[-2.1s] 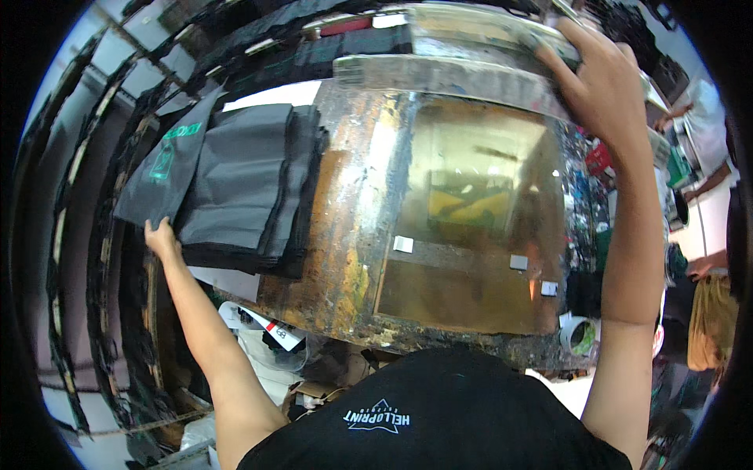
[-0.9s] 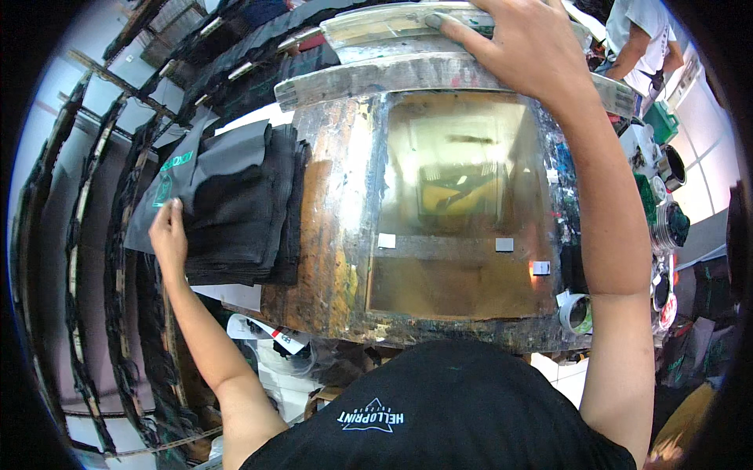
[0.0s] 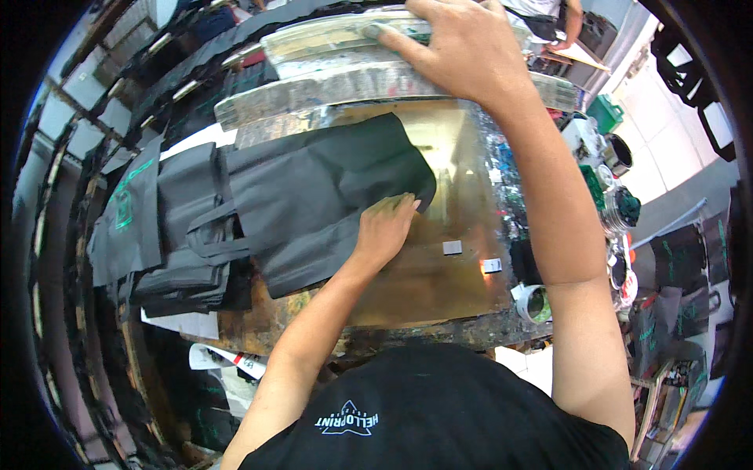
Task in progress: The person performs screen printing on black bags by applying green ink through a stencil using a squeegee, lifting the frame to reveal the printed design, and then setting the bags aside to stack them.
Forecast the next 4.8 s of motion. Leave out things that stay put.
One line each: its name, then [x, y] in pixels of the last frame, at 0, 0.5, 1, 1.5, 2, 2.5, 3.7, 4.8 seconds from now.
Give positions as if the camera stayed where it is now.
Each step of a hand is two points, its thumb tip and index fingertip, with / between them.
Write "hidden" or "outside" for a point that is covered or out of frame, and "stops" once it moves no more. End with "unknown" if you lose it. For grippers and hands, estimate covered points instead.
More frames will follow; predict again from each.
screen printing frame: [388, 80] [393, 84] [398, 83] [387, 77] [385, 84] [388, 79] [392, 99] [390, 128]
squeegee: [371, 35] [377, 39] [396, 39] [380, 33] [363, 46] [356, 44] [388, 46] [401, 135]
black tote bag: [324, 200] [369, 198] [421, 263] [371, 250] [371, 193] [393, 168] [401, 187] [285, 175]
left hand: [416, 209]/[409, 200] [412, 256]/[414, 230] [337, 281]/[346, 259] [332, 163]/[329, 157] [402, 218]/[389, 189] [413, 216]/[395, 181] [425, 232]/[405, 197] [310, 197]/[288, 171]
right hand: [380, 27]/[427, 25] [382, 28]/[430, 30] [379, 29]/[434, 40] [376, 24]/[431, 33] [374, 29]/[430, 40] [377, 29]/[425, 29] [389, 49]/[422, 29] [409, 146]/[433, 112]

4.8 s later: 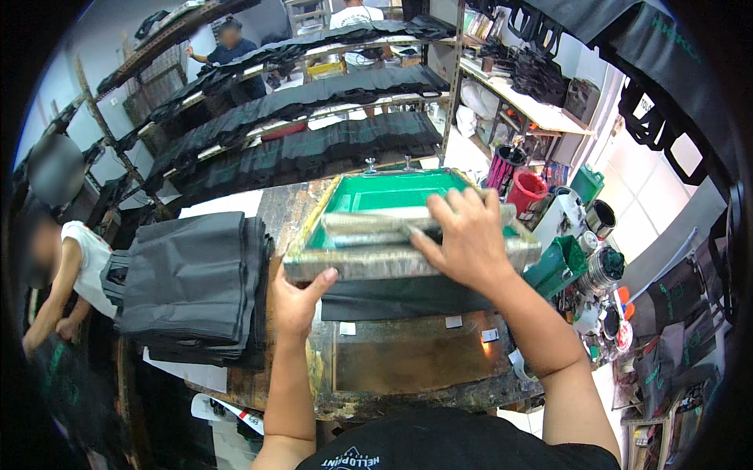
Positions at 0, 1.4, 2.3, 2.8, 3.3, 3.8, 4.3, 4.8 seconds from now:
screen printing frame: [400, 217] [404, 265] [405, 265] [410, 255] stops
squeegee: [412, 226] [403, 262] [399, 186] [398, 199] [402, 195] [402, 217] [411, 286] [414, 317]
left hand: [334, 274]/[314, 250] [352, 359]/[312, 335] [354, 357]/[322, 335] [356, 292]/[327, 256] [390, 200]/[363, 194] [390, 225]/[363, 217] [397, 295]/[367, 289] [398, 328]/[368, 321]
right hand: [418, 234]/[436, 206] [432, 266]/[421, 243] [418, 190]/[409, 169] [417, 197]/[406, 184] [427, 201]/[429, 191] [431, 220]/[432, 210] [449, 288]/[449, 278] [453, 325]/[452, 304]

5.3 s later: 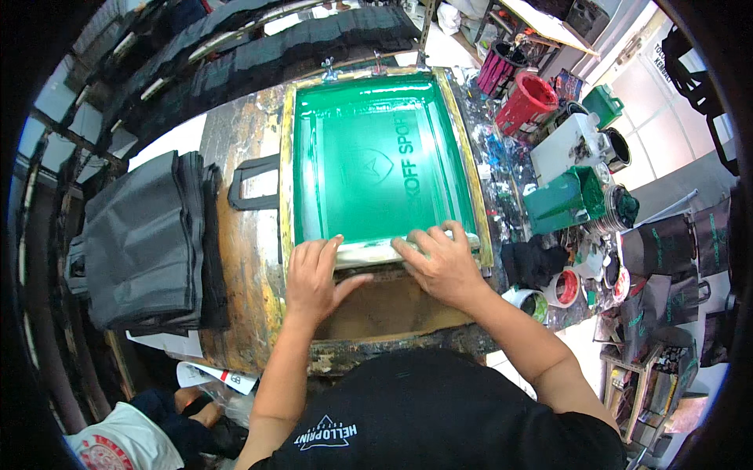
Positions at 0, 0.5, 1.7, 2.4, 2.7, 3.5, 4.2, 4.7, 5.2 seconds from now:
screen printing frame: [379, 164] [378, 169] [361, 52] [360, 72] [359, 80] [360, 64] [359, 71] [366, 74] [367, 67]
squeegee: [379, 251] [386, 254] [337, 8] [363, 12] [357, 9] [349, 8] [343, 13] [360, 12] [363, 0]
black tote bag: [253, 184] [253, 184] [375, 172] [322, 192] [189, 245] [97, 321] [97, 321] hidden hidden
black tote bag: [139, 241] [139, 241] [139, 241] [139, 241] [139, 241] [139, 241] [139, 241] [112, 230] [278, 189]
left hand: [365, 278]/[337, 242] [318, 294]/[285, 267] [305, 232]/[267, 226] [175, 172]/[179, 157] [82, 298]/[86, 283] [175, 293]/[157, 281] [187, 292]/[159, 287] [121, 271]/[119, 260] [371, 224]/[359, 204]
right hand: [409, 258]/[397, 241] [409, 267]/[398, 245] outside [367, 14]/outside [371, 13]/outside [384, 8]/outside [375, 19]/outside [362, 16]/outside [366, 6]/outside

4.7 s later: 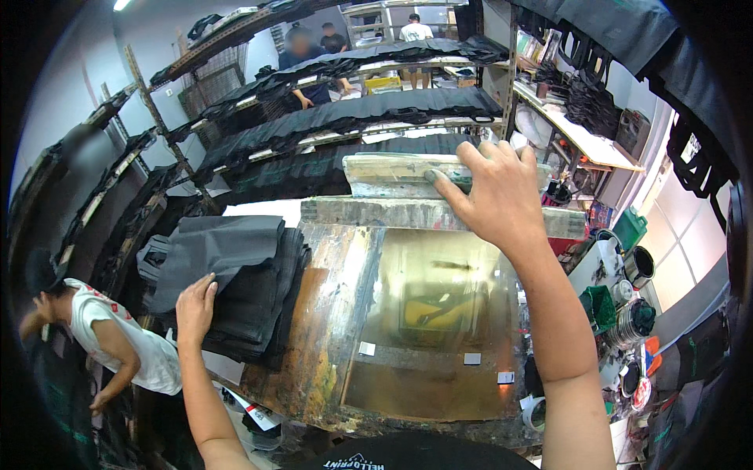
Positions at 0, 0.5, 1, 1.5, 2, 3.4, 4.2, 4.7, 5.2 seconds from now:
screen printing frame: [441, 211] [442, 206] [439, 192] [442, 192] [441, 195] [434, 261] [441, 284] [441, 289] [440, 290]
squeegee: [441, 175] [444, 166] [434, 160] [430, 160] [440, 163] [434, 290] [433, 334] [440, 237] [437, 209]
black tote bag: [214, 253] [360, 281] [418, 280] [438, 292] [439, 293] [339, 271] stops
left hand: [213, 284]/[212, 277] [424, 326]/[419, 310] [438, 368]/[434, 327] [460, 384]/[456, 341] [458, 388]/[454, 346] [369, 326]/[347, 294] [376, 369]/[342, 333] [377, 377]/[341, 339] [373, 376]/[343, 345]
right hand: [441, 180]/[470, 165] [445, 172]/[471, 153] [430, 154]/[467, 153] [430, 153]/[469, 155] [431, 151]/[471, 158] [450, 307]/[459, 270] [459, 348]/[455, 322] [460, 244]/[454, 221] [451, 218]/[447, 194]

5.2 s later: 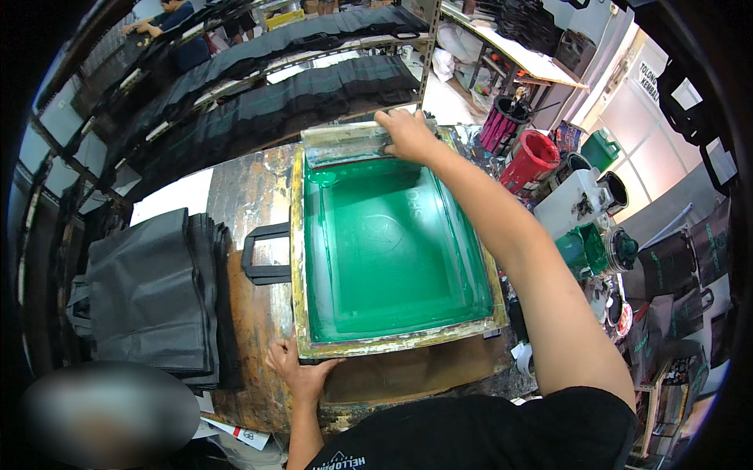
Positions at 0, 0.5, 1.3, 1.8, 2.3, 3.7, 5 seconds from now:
screen printing frame: [391, 241] [395, 241] [395, 241] [395, 241] [395, 241] [388, 220] [379, 137]
squeegee: [367, 142] [369, 155] [371, 159] [389, 242] [399, 313] [398, 291] [379, 87]
black tote bag: [266, 254] [266, 254] [266, 254] [266, 254] [266, 254] [266, 254] [342, 239]
left hand: [342, 359]/[297, 334] [334, 316]/[280, 261] [355, 172]/[321, 169] [366, 258]/[327, 255] [375, 331]/[337, 327] [314, 338]/[272, 312] [246, 263]/[214, 231]
right hand: [386, 150]/[377, 122] [393, 158]/[384, 137] [413, 165]/[408, 149] [436, 244]/[435, 230] [450, 316]/[445, 295] [428, 305]/[420, 266] [374, 89]/[417, 57]

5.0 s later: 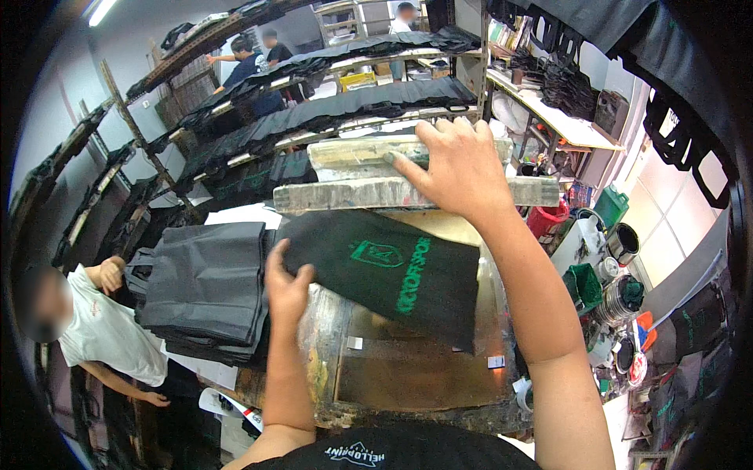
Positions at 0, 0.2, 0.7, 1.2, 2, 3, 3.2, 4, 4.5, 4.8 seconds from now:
black tote bag: [382, 268] [289, 284] [187, 310] [144, 351] hidden hidden hidden hidden hidden hidden
black tote bag: [202, 282] [202, 282] [202, 282] [202, 282] [202, 282] [293, 276] [358, 278] [420, 278] stops
left hand: [307, 267]/[288, 240] [195, 281]/[183, 257] [137, 338]/[120, 337] [245, 336]/[223, 324] [239, 329]/[214, 314] [326, 318]/[321, 307] [402, 305]/[395, 300] [457, 371]/[445, 326] [461, 381]/[452, 335] [457, 381]/[448, 333]
right hand: [401, 158]/[430, 138] [401, 157]/[431, 138] [403, 155]/[436, 137] [409, 155]/[436, 133] [405, 153]/[435, 137] [400, 151]/[428, 129] [404, 148]/[431, 127] [386, 139]/[426, 131] [403, 149]/[433, 129] [403, 151]/[433, 132]

